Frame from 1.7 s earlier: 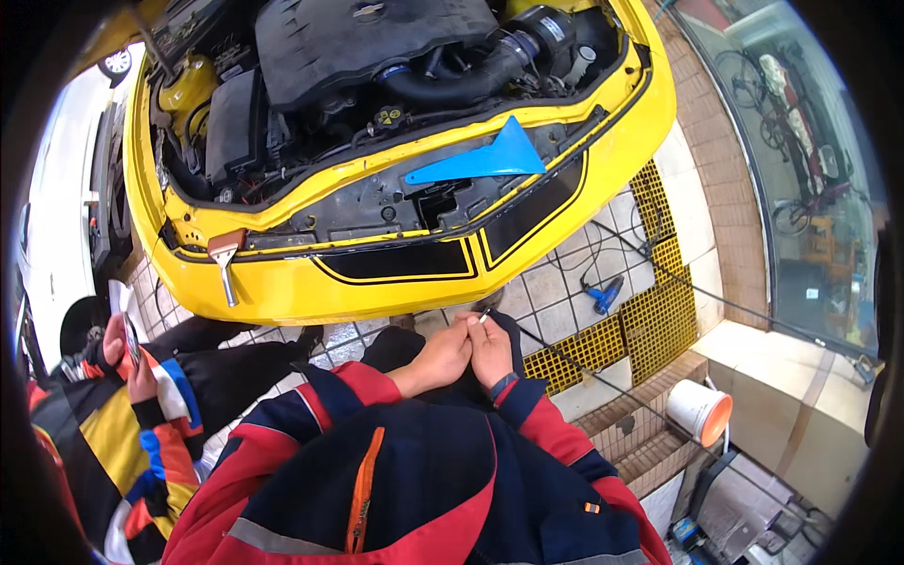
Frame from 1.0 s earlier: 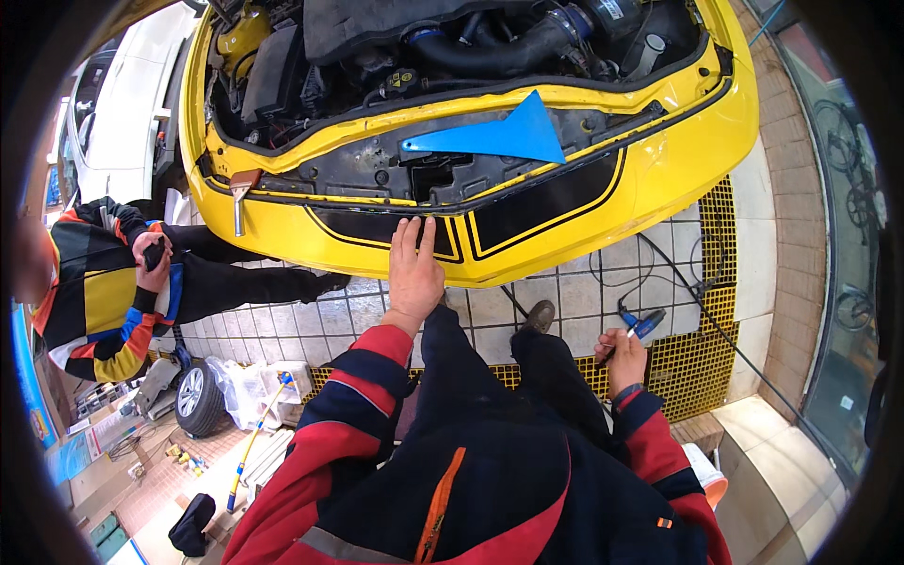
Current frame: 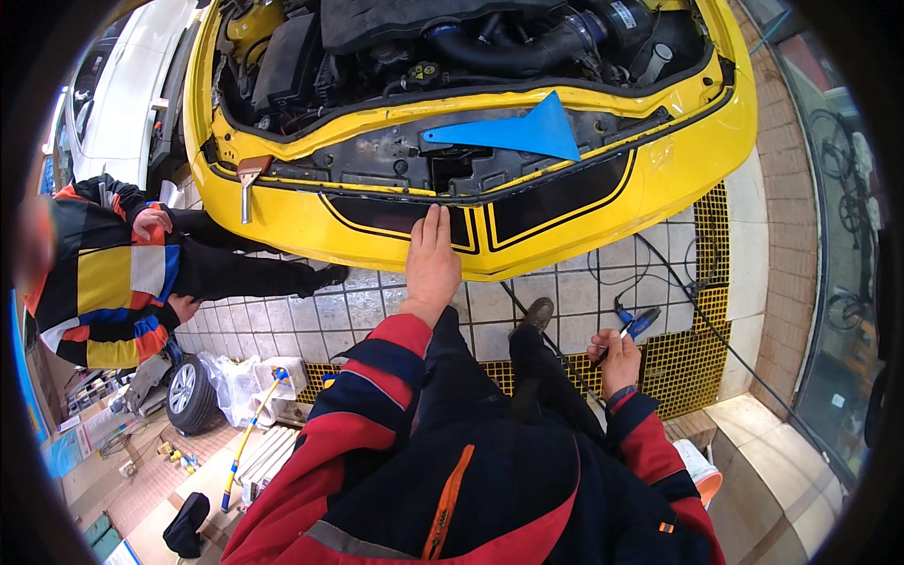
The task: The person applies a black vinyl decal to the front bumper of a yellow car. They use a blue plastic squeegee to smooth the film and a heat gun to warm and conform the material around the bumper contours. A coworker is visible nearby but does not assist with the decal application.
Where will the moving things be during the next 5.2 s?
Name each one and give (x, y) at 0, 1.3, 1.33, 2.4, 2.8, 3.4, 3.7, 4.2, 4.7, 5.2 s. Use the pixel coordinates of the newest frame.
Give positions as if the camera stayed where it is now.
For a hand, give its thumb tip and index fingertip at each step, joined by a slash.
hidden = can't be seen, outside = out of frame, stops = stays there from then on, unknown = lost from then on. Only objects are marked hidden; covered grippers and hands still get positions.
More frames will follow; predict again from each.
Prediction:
white cigarette: (624, 331) (641, 339) (641, 337) (625, 336) (626, 350) (594, 334) (601, 315) hidden hidden hidden
left hand: (444, 247)/(443, 209) (450, 233)/(456, 203) (450, 232)/(456, 203) (458, 225)/(461, 204) (461, 210)/(458, 199) (439, 253)/(449, 229) (447, 246)/(457, 208) (459, 237)/(463, 200) (423, 263)/(426, 223) (442, 271)/(455, 239)
right hand: (615, 330)/(601, 334) (632, 335)/(619, 337) (632, 334)/(618, 336) (616, 344)/(603, 349) (615, 358)/(601, 360) (592, 343)/(584, 344) (595, 325)/(588, 327) (597, 398)/(600, 397) (570, 423)/(573, 412) (549, 457)/(558, 439)

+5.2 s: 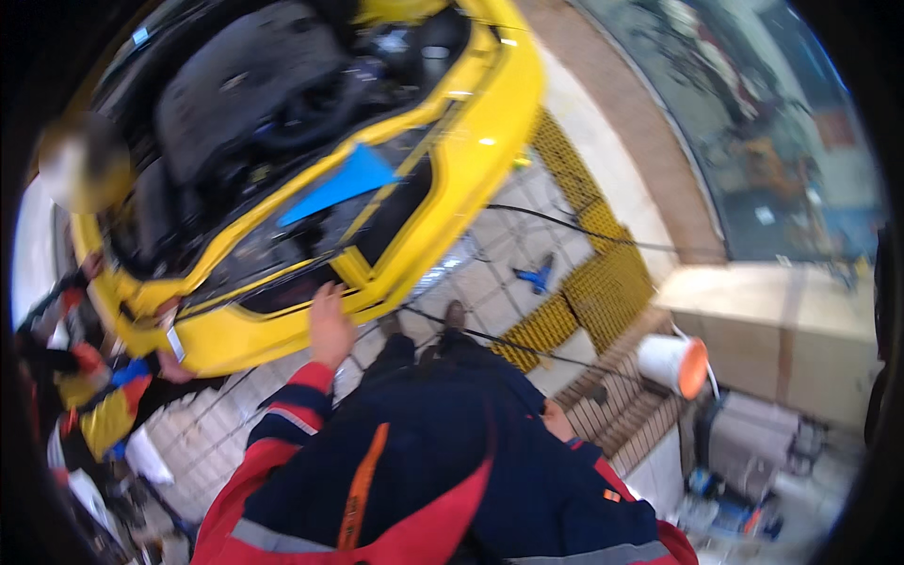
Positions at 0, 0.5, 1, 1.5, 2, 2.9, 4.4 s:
left hand: (346, 317)/(342, 287) (399, 330)/(399, 311) (485, 331)/(476, 318) (475, 327)/(465, 313) (458, 331)/(446, 313) (456, 337)/(446, 325) (280, 395)/(269, 392)
right hand: (522, 412)/(519, 394) (554, 416)/(553, 406) (587, 361)/(580, 354) (569, 385)/(568, 382) (552, 338)/(552, 340) (582, 379)/(578, 377) (504, 455)/(496, 450)

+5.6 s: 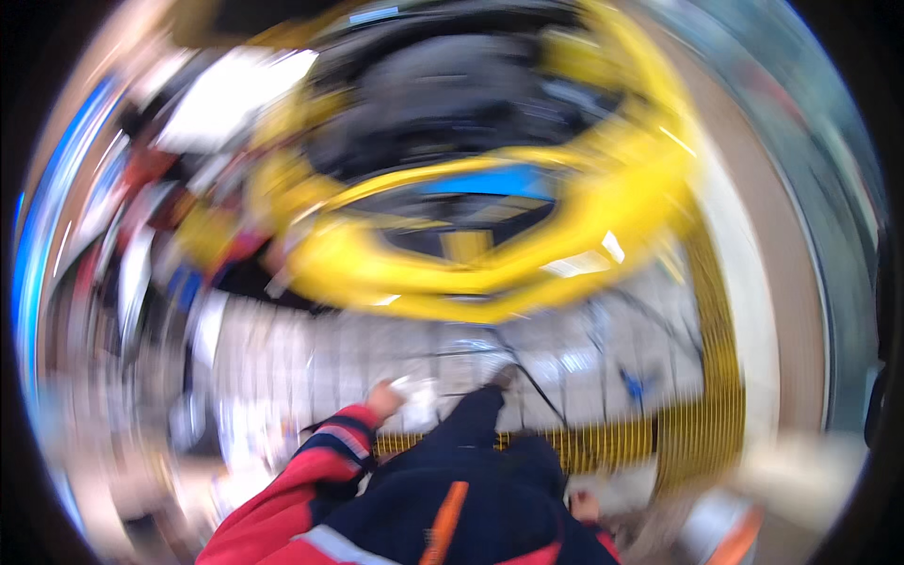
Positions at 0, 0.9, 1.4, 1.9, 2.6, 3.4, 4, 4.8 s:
narrow yellow grate panel: (593, 445) (593, 445) (593, 445) (593, 445) (596, 430) (607, 434) (630, 434) (634, 432)
white rag: (417, 403) (248, 553) hidden hidden hidden hidden hidden hidden
left hand: (398, 398)/(393, 388) (255, 562)/outside (435, 482)/(421, 476) (590, 406)/(574, 406) (595, 369)/(590, 372) (603, 405)/(606, 413) (608, 422)/(608, 425) (605, 419)/(605, 421)
right hand: (569, 492)/(571, 495) (521, 442)/(528, 442) (526, 518)/(533, 520) (596, 485)/(591, 489) (614, 434)/(621, 428) (623, 445)/(629, 438) stops

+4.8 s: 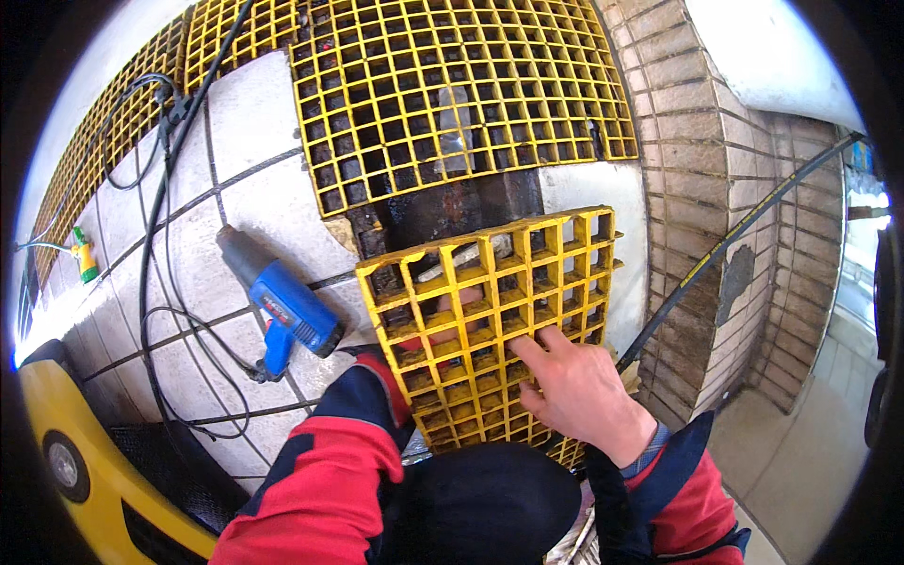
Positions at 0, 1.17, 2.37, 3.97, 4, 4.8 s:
narrow yellow grate panel: (492, 339) (483, 359) stops
left hand: (447, 332)/(452, 320) outside/(453, 564) outside outside outside outside
right hand: (532, 384)/(526, 348) (717, 562)/(727, 535) outside outside outside outside

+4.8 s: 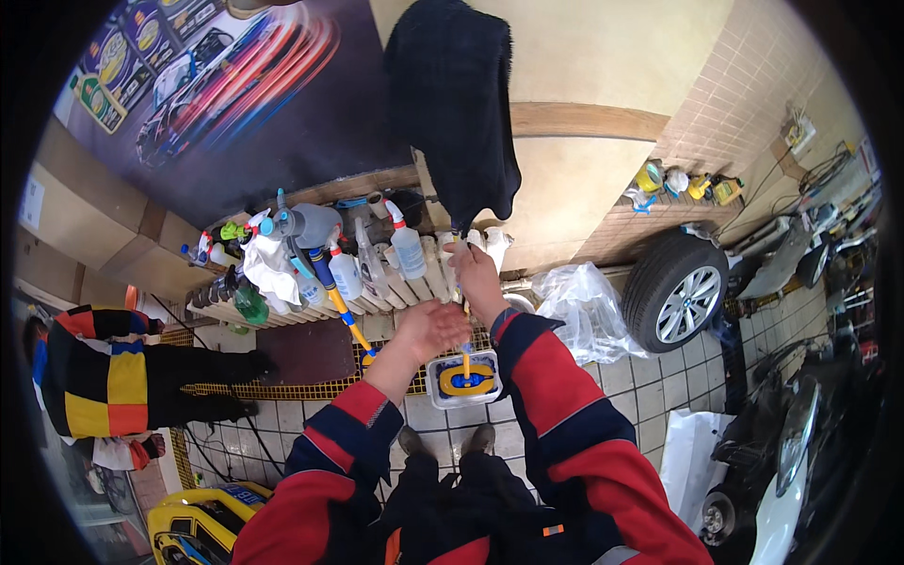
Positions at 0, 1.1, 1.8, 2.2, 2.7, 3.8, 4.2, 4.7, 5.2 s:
slim black craft knife: (459, 243) (434, 247) (482, 224) (400, 353) hidden hidden hidden hidden hidden
black towel: (455, 106) (463, 100) (474, 103) (432, 150) stops
left hand: (436, 296)/(458, 305) (439, 236)/(445, 236) (480, 209)/(486, 230) (384, 339)/(400, 325) (365, 508)/(369, 504) (356, 520)/(368, 519) (308, 512)/(315, 511) (249, 508)/(263, 512) (203, 473)/(212, 487)
right hand: (458, 248)/(450, 249) (440, 59)/(470, 40) (500, 30)/(536, 14) (403, 283)/(398, 253) (369, 436)/(372, 428) (248, 418)/(255, 416) (218, 409)/(220, 396) (178, 421)/(182, 422) (201, 425)/(203, 420)

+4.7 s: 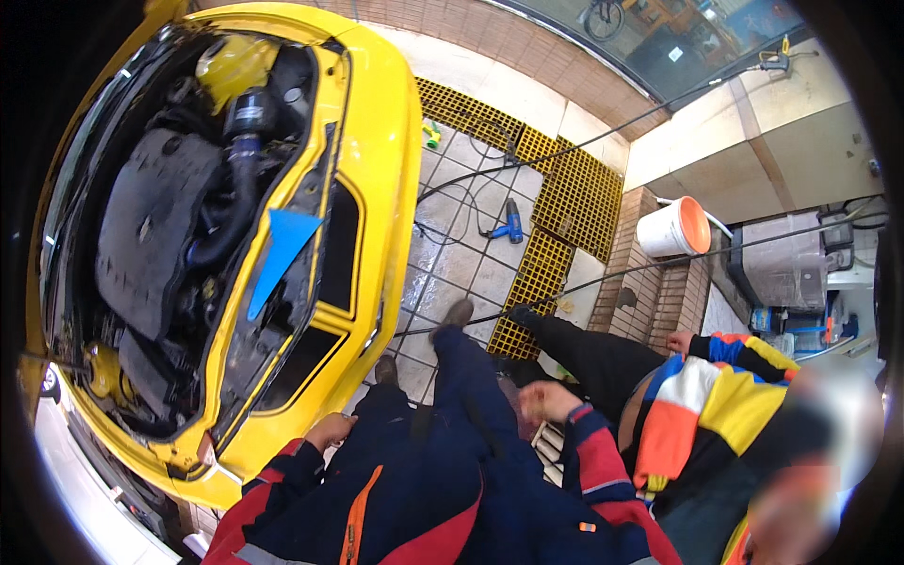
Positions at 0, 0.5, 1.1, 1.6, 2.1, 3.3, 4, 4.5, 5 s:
blue heat gun: (510, 223) (510, 223) (516, 220) (566, 123) (513, 130) (441, 247) (457, 245) (432, 235) (436, 209)
left hand: (359, 417)/(350, 433) (431, 342)/(404, 325) (454, 285)/(426, 253) (459, 282)/(440, 289) (472, 364)/(467, 357) (464, 399)/(467, 397) (477, 412)/(478, 424) (497, 411)/(507, 415) (329, 342)/(323, 342)
right hand: (525, 405)/(520, 397) (498, 266)/(502, 270) (498, 234)/(500, 236) (564, 149)/(566, 152) (532, 162)/(525, 160) (481, 258)/(467, 249) (492, 249)/(467, 240) (476, 240)/(483, 230) (472, 234)/(478, 234)

